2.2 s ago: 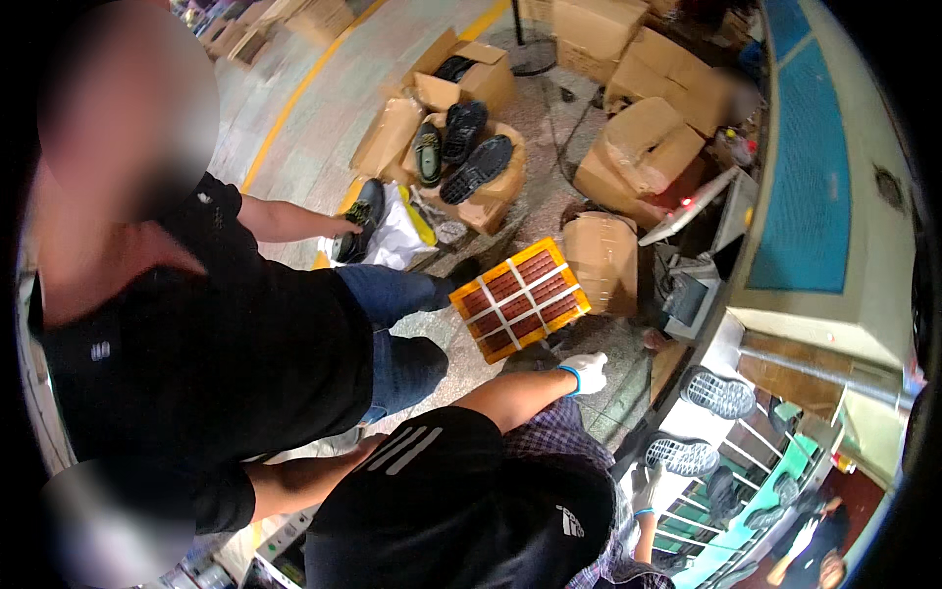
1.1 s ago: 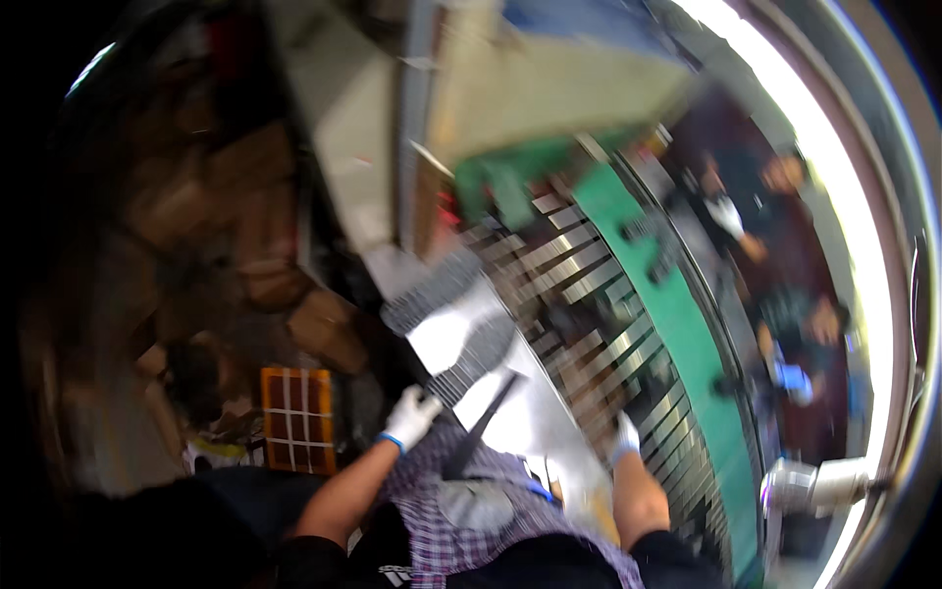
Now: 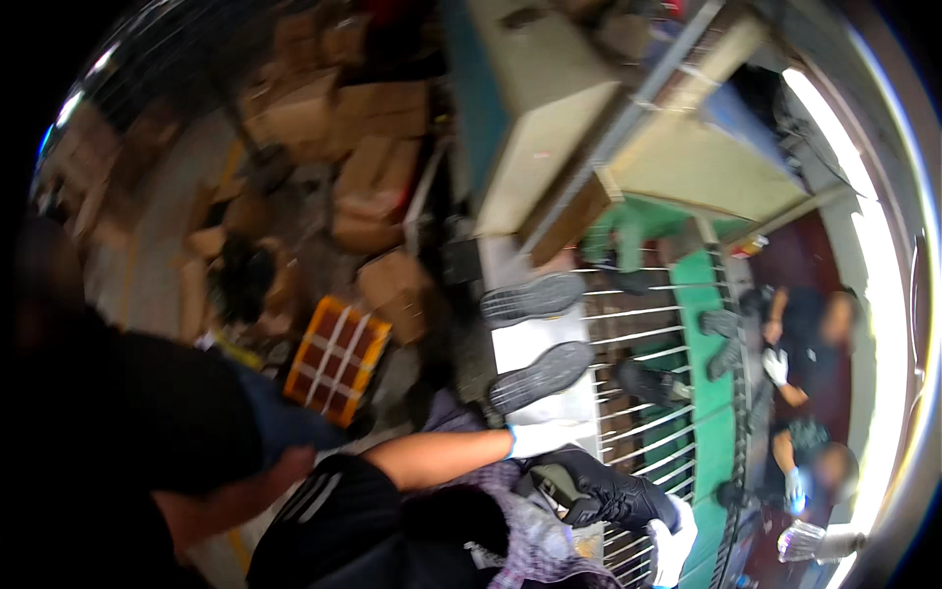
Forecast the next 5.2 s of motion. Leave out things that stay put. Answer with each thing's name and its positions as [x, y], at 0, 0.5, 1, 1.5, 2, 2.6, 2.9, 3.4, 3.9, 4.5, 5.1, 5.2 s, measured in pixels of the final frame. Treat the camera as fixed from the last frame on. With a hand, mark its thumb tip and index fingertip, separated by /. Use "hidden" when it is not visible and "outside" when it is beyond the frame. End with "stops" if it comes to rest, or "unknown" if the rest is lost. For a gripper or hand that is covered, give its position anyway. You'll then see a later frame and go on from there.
gray rubber shoe sole: [540, 377] [540, 377] [540, 377] [540, 377] [534, 381] [532, 438] [532, 445] [529, 435] [536, 426] [530, 441] [512, 445] [512, 445]
black shoe upper on a last: [596, 490] [630, 414] [624, 458] [619, 530] [603, 537] [512, 482] [502, 486] [504, 482] [513, 481] [543, 479] [553, 468] [552, 469]
left hand: [589, 441]/[588, 439] [586, 413]/[601, 402] [374, 285]/[368, 291] [591, 384]/[598, 370] [566, 363]/[568, 335] [544, 429]/[577, 426] [539, 440]/[572, 444] [552, 433]/[566, 432] [560, 430]/[573, 423] [535, 464]/[583, 432] stops
right hand: [653, 524]/[668, 500] [682, 425]/[658, 402] [635, 450]/[607, 435] [611, 537]/[590, 515] [583, 571]/[562, 532] [528, 493]/[511, 463] [515, 498]/[499, 466] [511, 490]/[496, 460] [523, 490]/[508, 458] [530, 498]/[508, 473] [534, 493]/[516, 469] [533, 492]/[515, 468]

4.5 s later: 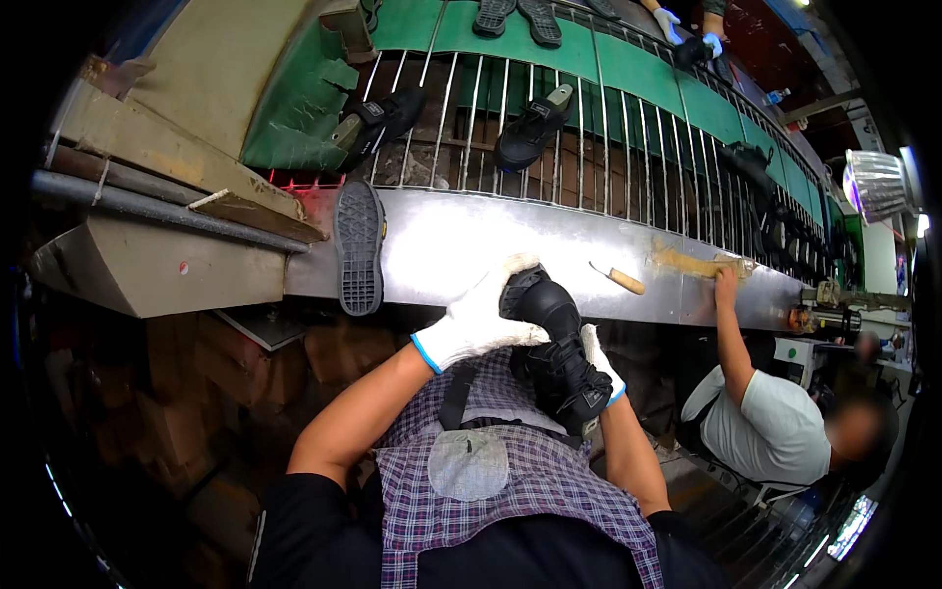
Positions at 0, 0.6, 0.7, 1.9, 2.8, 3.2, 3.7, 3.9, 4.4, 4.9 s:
gray rubber shoe sole: [521, 305] [518, 326] [518, 327] hidden hidden [587, 304] [508, 276] [506, 267] [521, 264] [544, 257]
black shoe upper on a last: [561, 353] [556, 343] [556, 344] [554, 322] [614, 258] [616, 265] [570, 259] [560, 272] [572, 316] [594, 322]
left hand: [543, 342]/[530, 258] [543, 339]/[527, 259] [543, 339]/[527, 259] [582, 254]/[590, 178] [607, 196]/[522, 106] [554, 211]/[491, 129] unknown
right hand: [584, 319]/[550, 327] [580, 313]/[547, 318] [580, 313]/[547, 318] [592, 275]/[572, 246] [631, 1]/outside [608, 183]/[563, 122] [577, 141]/[543, 63] [563, 155]/[545, 72] [615, 234]/[612, 152] [644, 274]/[647, 173]

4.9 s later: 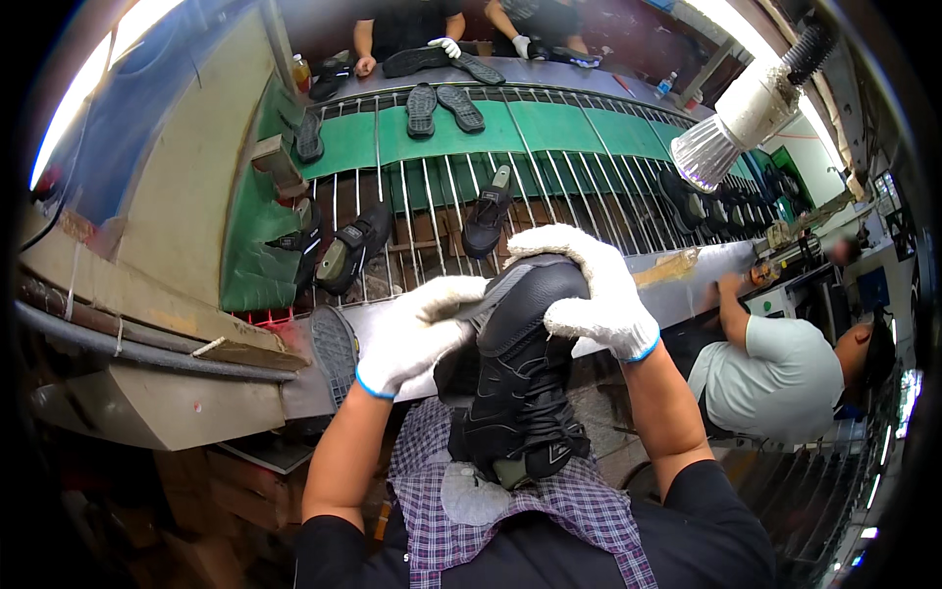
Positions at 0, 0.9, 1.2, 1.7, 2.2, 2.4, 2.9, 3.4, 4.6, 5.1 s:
gray rubber shoe sole: [468, 336] [457, 329] [490, 315] [485, 339] [475, 313] [479, 296] [543, 322] [515, 317] [493, 266] [498, 311]
black shoe upper on a last: [523, 371] [520, 371] [520, 377] [527, 369] [450, 356] [446, 350] [496, 351] [484, 352] [476, 324] [461, 341]
left hand: [464, 334]/[484, 289] [465, 311]/[497, 264] [489, 349]/[510, 275] [517, 398]/[486, 293] [408, 209]/[421, 205] [424, 212]/[432, 220] [485, 225]/[497, 226] [431, 232]/[441, 236] [428, 201]/[429, 221] [411, 214]/[417, 231]
right hand: [536, 324]/[517, 245] [548, 314]/[517, 230] [567, 299]/[531, 241] [568, 305]/[528, 243] [478, 321]/[489, 260] [476, 334]/[516, 267] [533, 276]/[530, 247] [520, 291]/[514, 249] [535, 322]/[508, 267] [514, 333]/[509, 271]

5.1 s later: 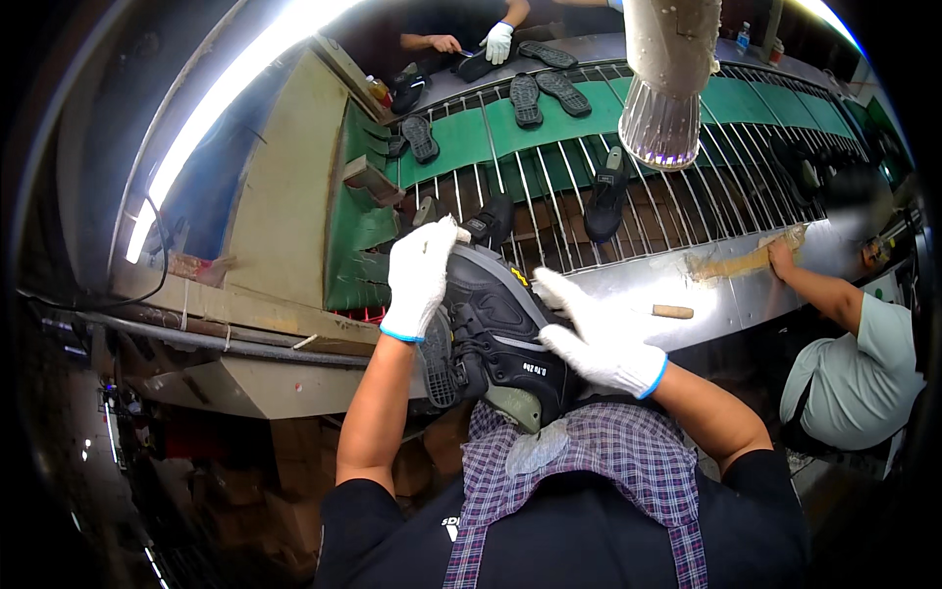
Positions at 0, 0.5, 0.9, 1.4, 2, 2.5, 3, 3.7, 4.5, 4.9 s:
gray rubber shoe sole: [537, 309] [513, 341] [563, 323] [516, 294] [511, 313] [518, 317] [576, 285] [597, 301] [563, 303] [573, 293]
black shoe upper on a last: [500, 339] [506, 368] [511, 338] [552, 329] [543, 341] [558, 339] [592, 326] [610, 334] [535, 307] [546, 295]
left hand: [448, 227]/[462, 240] [439, 240]/[457, 246] [403, 206]/[438, 201] [525, 321]/[507, 287] [500, 353]/[501, 277] [518, 320]/[532, 272] [563, 311]/[561, 254] [563, 353]/[587, 300] [534, 330]/[521, 281] [548, 307]/[528, 259]
right hand: [546, 331]/[547, 269] [474, 327]/[468, 259] [461, 277]/[467, 221] [557, 216]/[543, 225] [586, 184]/[560, 204] [547, 234]/[537, 245] [609, 210]/[593, 225] [653, 229]/[635, 236] [604, 291]/[597, 273] [576, 249]/[570, 240]

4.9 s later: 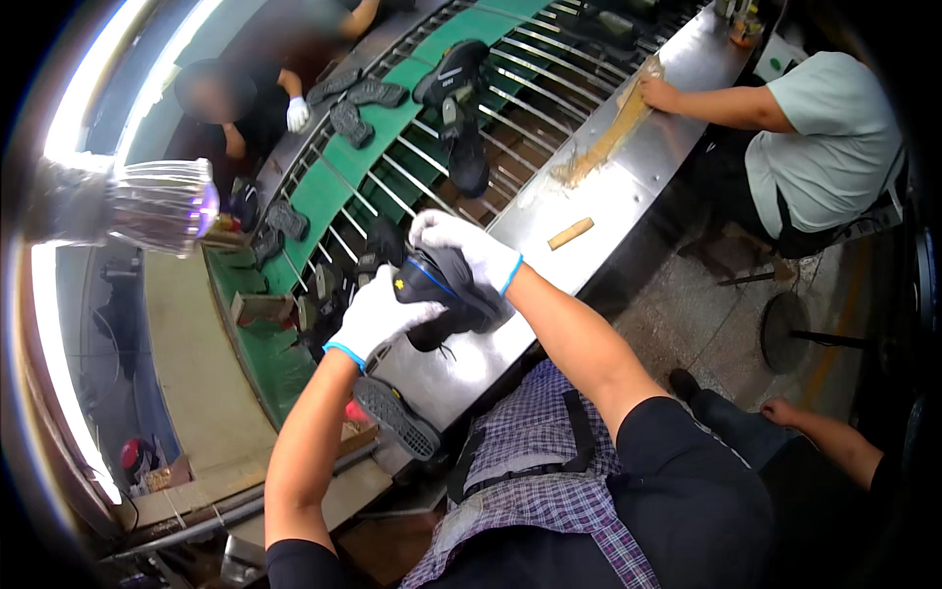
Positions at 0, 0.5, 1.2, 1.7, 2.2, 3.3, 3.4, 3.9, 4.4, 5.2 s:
gray rubber shoe sole: [459, 283] [469, 288] [508, 274] [533, 332] [527, 358] hidden hidden hidden hidden hidden
gray rubber shoe sole: [397, 417] [397, 417] [397, 417] [397, 417] [397, 417] [397, 417] [397, 417] [397, 417] [397, 417] [441, 392]
black shoe upper on a last: [434, 302] [457, 296] [484, 277] [495, 365] [479, 387] [521, 95] [525, 87] [519, 86] [508, 82] [508, 82]
black shoe upper on a last: [464, 150] [464, 150] [464, 150] [464, 150] [464, 150] hidden hidden [524, 105] [357, 335] [554, 379]
left hand: [441, 313]/[402, 278] [461, 313]/[408, 278] [501, 321]/[453, 270] [518, 399]/[506, 338] [502, 425]/[518, 398] [502, 430]/[478, 440] [525, 438]/[508, 449] [499, 441]/[496, 447] [426, 330]/[384, 299] [406, 362]/[372, 362]
right hand: [430, 241]/[421, 237] [435, 257]/[426, 249] [485, 250]/[460, 244] [550, 321]/[546, 301] [536, 382]/[555, 366] [506, 105]/[518, 115] [502, 105]/[518, 116] [503, 113]/[516, 123] [491, 233]/[482, 287] [598, 309]/[552, 334]

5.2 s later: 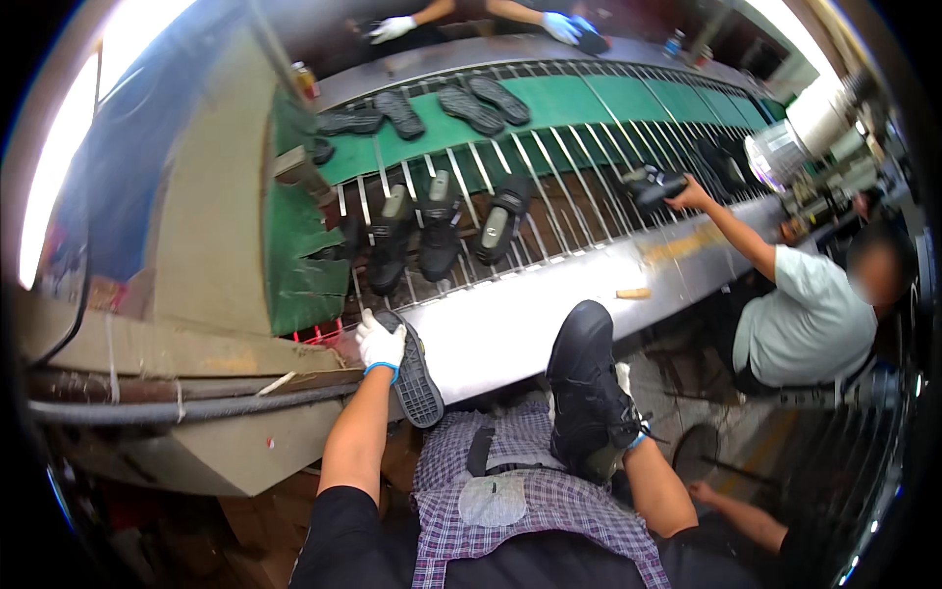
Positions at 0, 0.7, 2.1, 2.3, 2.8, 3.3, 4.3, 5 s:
gray rubber shoe sole: [409, 371] [528, 377] [513, 370] [494, 340] [463, 285] [464, 320] [477, 342] [463, 309]
black shoe upper on a last: [589, 390] [563, 410] [555, 415] [560, 387] [466, 458] [479, 421] [435, 458] [434, 404]
left hand: [397, 329]/[361, 313] [531, 359]/[536, 327] [533, 407]/[526, 345] [553, 369]/[555, 286] [482, 328]/[476, 248] [481, 349]/[452, 288] [492, 374]/[494, 285] [382, 308]/[368, 257]
right hand: [613, 357]/[569, 361] [584, 379]/[551, 383] [564, 386]/[531, 386] [569, 345]/[543, 333] [509, 298]/[485, 235] [517, 301]/[491, 243] [554, 346]/[508, 263] [451, 335]/[455, 283]

